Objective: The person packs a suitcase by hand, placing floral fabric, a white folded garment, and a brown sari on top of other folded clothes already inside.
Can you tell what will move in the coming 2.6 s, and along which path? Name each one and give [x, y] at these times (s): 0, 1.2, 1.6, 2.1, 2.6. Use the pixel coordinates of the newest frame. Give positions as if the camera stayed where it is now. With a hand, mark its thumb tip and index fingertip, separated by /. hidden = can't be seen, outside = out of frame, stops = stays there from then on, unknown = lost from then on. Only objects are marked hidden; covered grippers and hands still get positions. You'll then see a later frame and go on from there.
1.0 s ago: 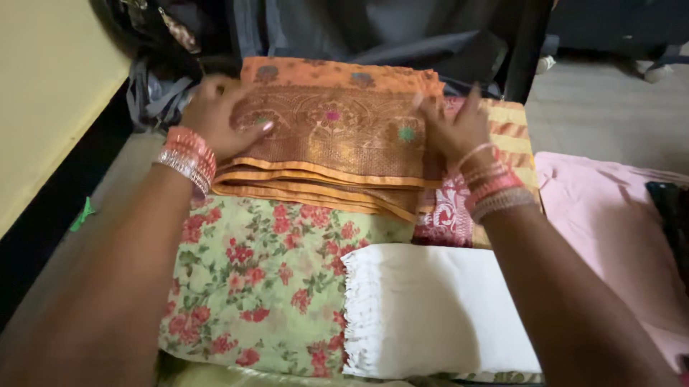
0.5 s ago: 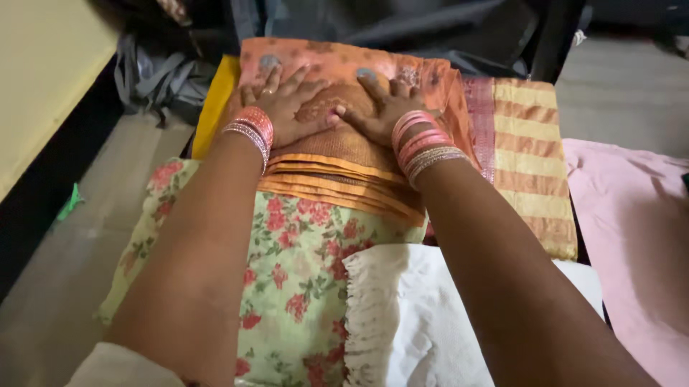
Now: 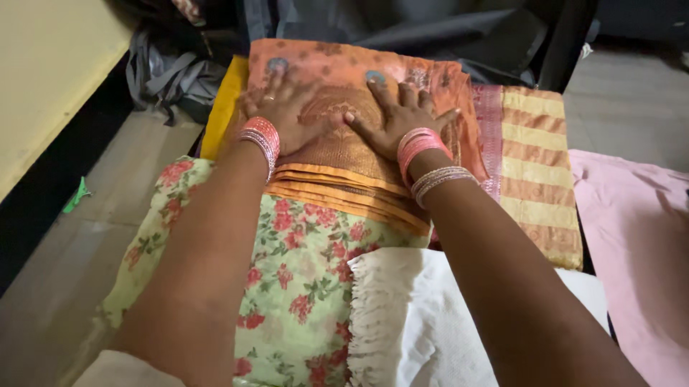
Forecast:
folded orange-brown sari: [350, 127] [327, 127] [328, 122] [327, 129] [326, 130]
left hand: [340, 136]/[325, 85] [313, 183]/[312, 96] [316, 176]/[314, 94] [318, 180]/[310, 95] [368, 222]/[345, 148]
right hand: [342, 122]/[373, 78] [357, 193]/[355, 95] [337, 137]/[360, 87] [335, 153]/[360, 90] [361, 202]/[371, 153]

